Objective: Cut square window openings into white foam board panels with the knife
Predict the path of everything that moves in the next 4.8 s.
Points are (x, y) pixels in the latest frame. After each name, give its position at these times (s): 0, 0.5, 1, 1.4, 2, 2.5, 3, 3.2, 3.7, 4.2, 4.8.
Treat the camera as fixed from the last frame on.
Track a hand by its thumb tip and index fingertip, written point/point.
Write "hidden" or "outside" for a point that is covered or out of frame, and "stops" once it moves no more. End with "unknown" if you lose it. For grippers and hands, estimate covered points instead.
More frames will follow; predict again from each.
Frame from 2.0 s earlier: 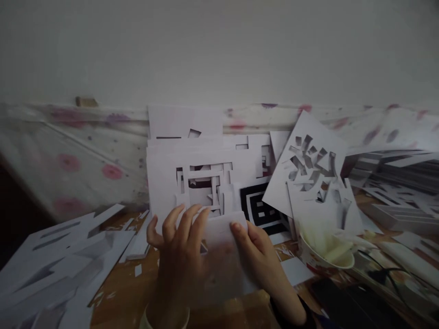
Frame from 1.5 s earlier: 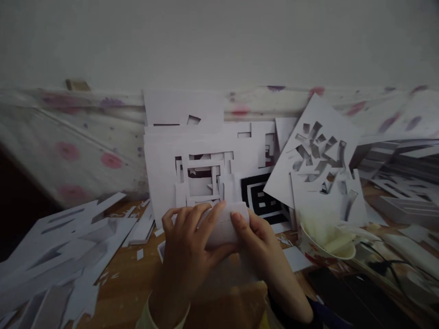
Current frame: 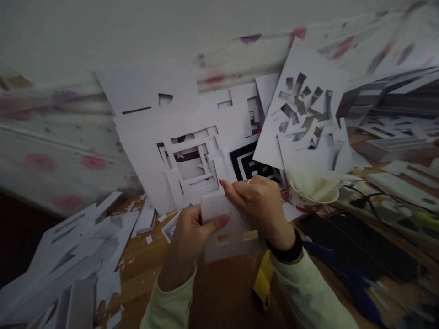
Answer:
white foam panel with four square windows: (233, 226) (235, 226) (240, 232) (243, 225) (229, 216) (225, 205) (213, 221) (213, 221) (211, 223) (211, 227) (200, 226)
left hand: (232, 216)/(223, 220) (232, 217)/(225, 216) (238, 222)/(232, 216) (228, 207)/(232, 214) (211, 195)/(206, 191) (178, 203)/(187, 198) (201, 199)/(195, 192) (198, 202)/(197, 197) (197, 202)/(199, 190) (195, 207)/(200, 189) (189, 203)/(184, 186)
right hand: (220, 181)/(238, 204) (220, 182)/(237, 203) (227, 180)/(243, 201) (228, 179)/(242, 196) (228, 192)/(240, 203) (234, 182)/(244, 198) (218, 203)/(231, 218) (218, 207)/(233, 223) (214, 208)/(225, 223) (211, 213)/(221, 226) (208, 209)/(216, 218)

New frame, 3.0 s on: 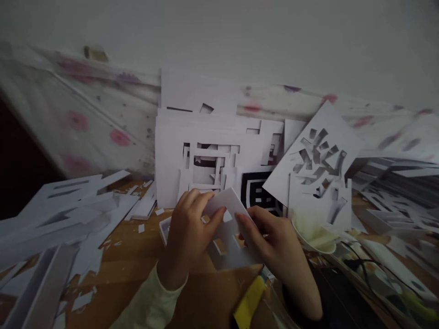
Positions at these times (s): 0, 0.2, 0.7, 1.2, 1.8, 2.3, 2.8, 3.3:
white foam panel with four square windows: (227, 229) (227, 230) (225, 231) (225, 234) (216, 230) (219, 232) (231, 224) (270, 210)
left hand: (220, 205)/(216, 197) (216, 207)/(216, 203) (215, 207)/(220, 197) (212, 212)/(222, 197) (210, 206)/(212, 189) (213, 206)/(209, 215) (206, 209)/(219, 215) (221, 249)/(227, 249)
right hand: (239, 215)/(245, 233) (237, 218)/(245, 238) (234, 218)/(237, 236) (231, 222)/(233, 237) (229, 217)/(230, 228) (229, 220)/(232, 235) (249, 210)/(247, 223) (313, 204)/(302, 204)

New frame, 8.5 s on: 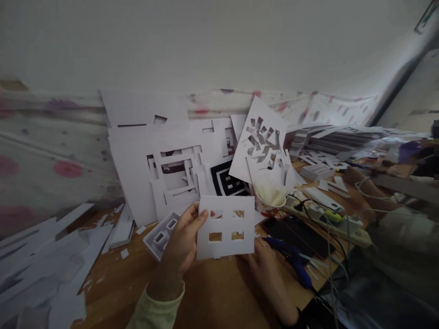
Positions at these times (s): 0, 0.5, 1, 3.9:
white foam panel with four square windows: (226, 226) (242, 248) (244, 248) (234, 291)
left hand: (213, 209)/(209, 207) (216, 211)/(226, 236) (228, 228)/(232, 234) (218, 311)/(222, 309)

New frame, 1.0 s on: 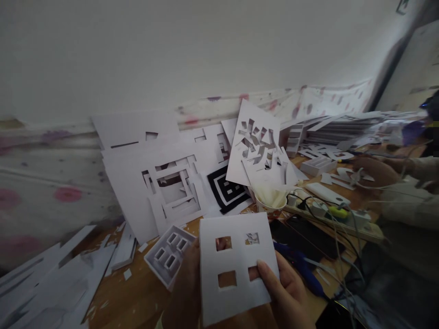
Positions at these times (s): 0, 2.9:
white foam panel with four square windows: (239, 261) (233, 309)
left hand: (218, 242)/(226, 246) outside
right hand: (258, 263)/(250, 254) outside

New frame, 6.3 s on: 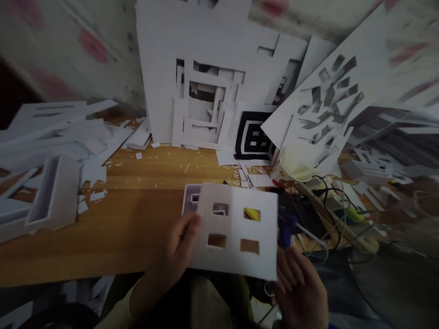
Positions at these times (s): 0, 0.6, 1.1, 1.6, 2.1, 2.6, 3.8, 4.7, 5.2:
white foam panel with four square windows: (235, 229) (209, 209) stops
left hand: (200, 215)/(201, 233) (189, 202)/(185, 195) (187, 203)/(186, 195) (186, 204)/(185, 197) (186, 198)/(183, 190) (184, 200)/(185, 187) (188, 196)/(197, 193) (203, 198)/(208, 191) (218, 206)/(220, 205)
right hand: (289, 243)/(286, 266) (228, 216)/(235, 196) (230, 215)/(235, 200) (229, 214)/(234, 199) (227, 216)/(234, 200) (227, 218)/(233, 202) (227, 215)/(228, 200) stops

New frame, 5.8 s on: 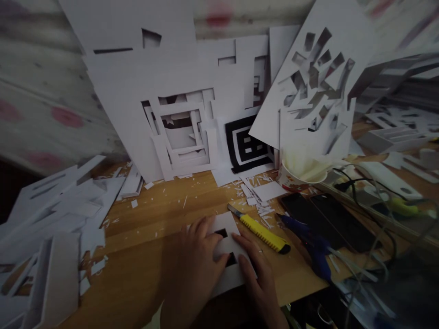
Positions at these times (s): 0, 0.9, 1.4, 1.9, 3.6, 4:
left hand: (224, 252)/(225, 245) (223, 252)/(227, 241) (188, 238)/(193, 235) (201, 253)/(205, 248) (201, 226)/(202, 226) (197, 220)/(200, 212)

